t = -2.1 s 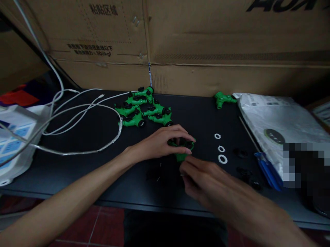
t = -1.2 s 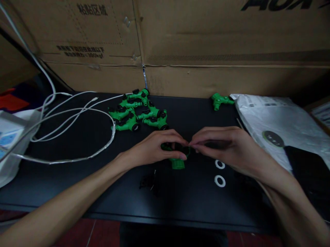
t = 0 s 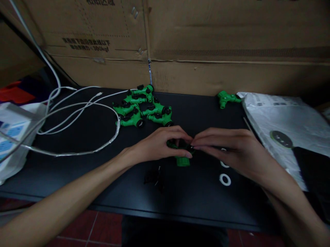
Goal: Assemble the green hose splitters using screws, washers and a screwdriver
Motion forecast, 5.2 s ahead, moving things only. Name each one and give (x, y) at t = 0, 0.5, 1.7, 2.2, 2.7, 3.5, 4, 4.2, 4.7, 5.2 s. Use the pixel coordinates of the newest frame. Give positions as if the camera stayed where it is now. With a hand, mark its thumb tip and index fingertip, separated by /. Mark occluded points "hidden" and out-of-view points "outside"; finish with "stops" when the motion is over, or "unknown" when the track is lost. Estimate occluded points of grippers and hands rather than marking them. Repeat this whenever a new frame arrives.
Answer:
green Y-shaped hose splitter: (182, 154) (183, 154) (184, 153) (185, 154) (181, 152) (182, 150) (182, 148) (184, 147) (179, 147) (179, 148)
blue-handled screwdriver: (270, 163) (270, 163) (270, 163) (314, 143) hidden hidden hidden outside outside outside
left hand: (191, 160)/(194, 145) (192, 160)/(194, 146) (192, 160)/(196, 145) (193, 155)/(199, 146) (191, 148)/(195, 146) (190, 147)/(193, 144) (191, 144)/(193, 140) (190, 143)/(191, 140) (179, 140)/(186, 139) (180, 142)/(186, 140)

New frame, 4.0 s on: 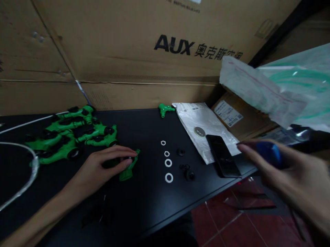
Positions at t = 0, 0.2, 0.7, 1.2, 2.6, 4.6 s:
blue-handled screwdriver: (271, 158) (251, 188) (234, 185) (243, 185) hidden hidden
left hand: (132, 161)/(137, 155) (132, 160)/(136, 155) (126, 159)/(132, 155) (126, 161)/(132, 157) (130, 165)/(135, 159) (131, 165)/(135, 158)
right hand: (240, 149)/(241, 151) (231, 176)/(234, 166) (224, 172)/(223, 161) (221, 173)/(236, 161) unknown

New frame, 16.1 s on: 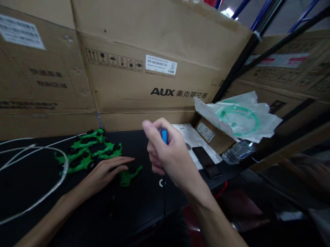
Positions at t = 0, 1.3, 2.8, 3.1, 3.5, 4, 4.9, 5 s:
blue-handled screwdriver: hidden (126, 216) (148, 189) (147, 185) (145, 185) (152, 184) (142, 169) (141, 170)
black plastic valve handle: hidden hidden (125, 189) (123, 192) (123, 191) (114, 175) hidden hidden
left hand: (128, 167)/(135, 160) (112, 210)/(115, 197) (123, 189)/(122, 185) (120, 192)/(125, 186) (121, 195)/(124, 187) (120, 182)/(122, 167) (123, 182)/(130, 166) (123, 183)/(129, 167)

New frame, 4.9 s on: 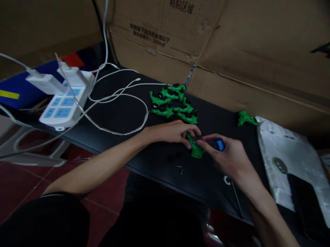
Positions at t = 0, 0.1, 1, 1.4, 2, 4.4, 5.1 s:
blue-handled screwdriver: (223, 152) (218, 151) (210, 171) (192, 183) (214, 173) hidden (222, 150)
small metal screw: (181, 172) (181, 172) (181, 172) (181, 172) (196, 163) hidden (201, 142)
left hand: (192, 148)/(202, 137) (192, 148)/(201, 138) (192, 148)/(200, 141) (193, 148)/(200, 141) (197, 149)/(202, 141) (201, 144)/(202, 142) (201, 143)/(202, 141)
right hand: (197, 140)/(201, 141) (195, 140)/(199, 141) (194, 161)/(193, 158) (183, 175)/(181, 175) (201, 167)/(197, 166) unknown

